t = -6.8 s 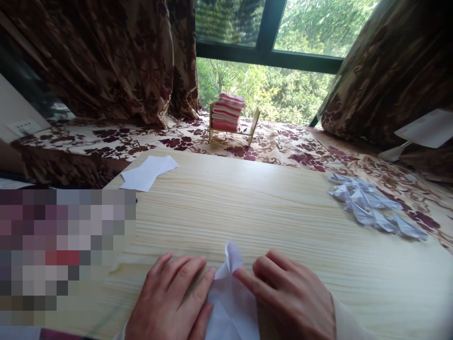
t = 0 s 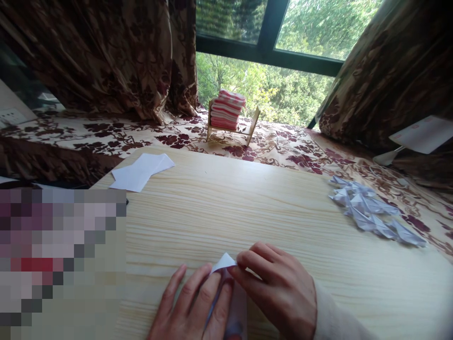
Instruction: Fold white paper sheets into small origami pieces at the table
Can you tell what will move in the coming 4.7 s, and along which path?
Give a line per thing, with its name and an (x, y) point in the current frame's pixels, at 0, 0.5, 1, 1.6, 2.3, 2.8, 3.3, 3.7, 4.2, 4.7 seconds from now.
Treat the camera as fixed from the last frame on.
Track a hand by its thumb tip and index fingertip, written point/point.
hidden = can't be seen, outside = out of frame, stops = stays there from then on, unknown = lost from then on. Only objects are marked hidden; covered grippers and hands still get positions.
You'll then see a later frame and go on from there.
partly folded white paper: (233, 295) (233, 296) (231, 299) (233, 306) (237, 312) (235, 308) (235, 305) (234, 302) stops
right hand: (236, 273)/(240, 284) (233, 273)/(234, 283) (234, 279)/(230, 280) (247, 293)/(234, 283) (249, 289)/(237, 283) (239, 288)/(233, 278) (238, 293)/(228, 271) (242, 287)/(229, 272) stops

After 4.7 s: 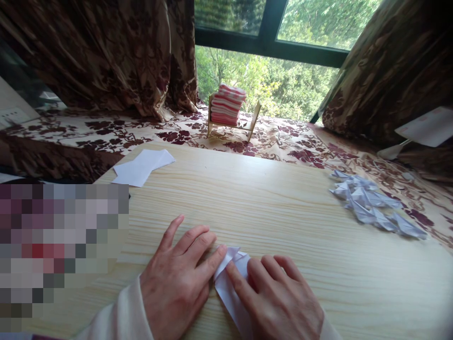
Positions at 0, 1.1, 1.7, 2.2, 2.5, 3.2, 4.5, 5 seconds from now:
partly folded white paper: (231, 287) (232, 279) (232, 278) (234, 282) (236, 284) (238, 287) (233, 275) (245, 293)
left hand: (217, 269)/(232, 252) (204, 261)/(220, 246) (211, 271)/(223, 265) (212, 266)/(222, 262) (216, 267)/(227, 263) (224, 269)/(234, 269) (215, 260)/(230, 256) (226, 255)/(232, 257)
right hand: (241, 274)/(228, 262) (244, 265)/(229, 248) (243, 266)/(229, 248) (243, 269)/(227, 245) (244, 270)/(229, 248) (241, 272)/(227, 250) (240, 267)/(225, 248) (242, 249)/(244, 257)

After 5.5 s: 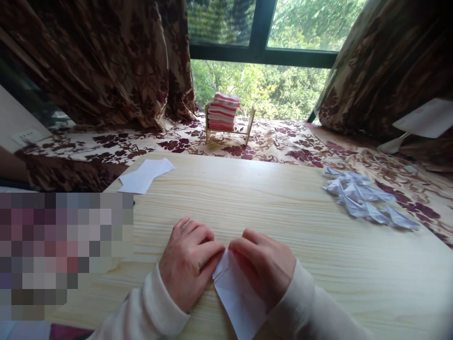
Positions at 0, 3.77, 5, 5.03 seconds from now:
partly folded white paper: (239, 292) (238, 267) (225, 282) (224, 282)
left hand: (220, 249)/(227, 251) (203, 283)/(219, 271) (193, 298)/(214, 284) (193, 297)/(213, 284)
right hand: (240, 252)/(234, 256) (238, 276)/(235, 278) (253, 286)/(240, 286) (252, 288)/(240, 289)

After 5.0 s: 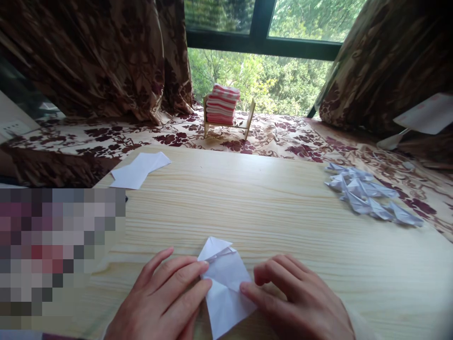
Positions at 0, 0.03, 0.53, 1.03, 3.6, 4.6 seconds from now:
partly folded white paper: (226, 284) (225, 284) (231, 283) (243, 259) (239, 235) (237, 212)
left hand: (191, 303)/(213, 287) (190, 301)/(212, 286) (194, 295)/(217, 274) unknown
right hand: (256, 288)/(242, 288) (255, 291)/(242, 291) (263, 266)/(242, 256) (249, 245)/(238, 220) (241, 220)/(239, 201) (248, 206)/(250, 215)

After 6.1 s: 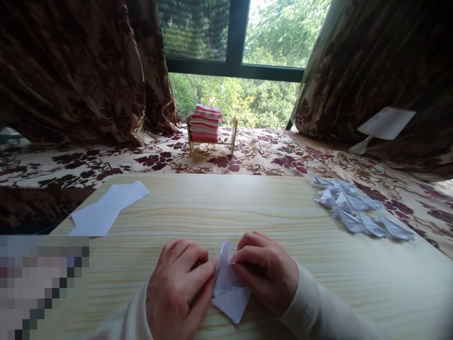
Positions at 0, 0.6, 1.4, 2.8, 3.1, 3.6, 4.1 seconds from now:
left hand: (212, 271)/(222, 273) (214, 276)/(224, 281) (223, 292)/(231, 274) (222, 304)/(237, 286) (225, 305)/(236, 286) (231, 305)/(238, 287) (219, 304)/(228, 282)
right hand: (235, 263)/(231, 268) (237, 281)/(228, 278) (243, 278)/(230, 273) (228, 267)/(232, 271) (231, 267)/(236, 271) (238, 273)/(237, 275) (234, 276)/(245, 288)

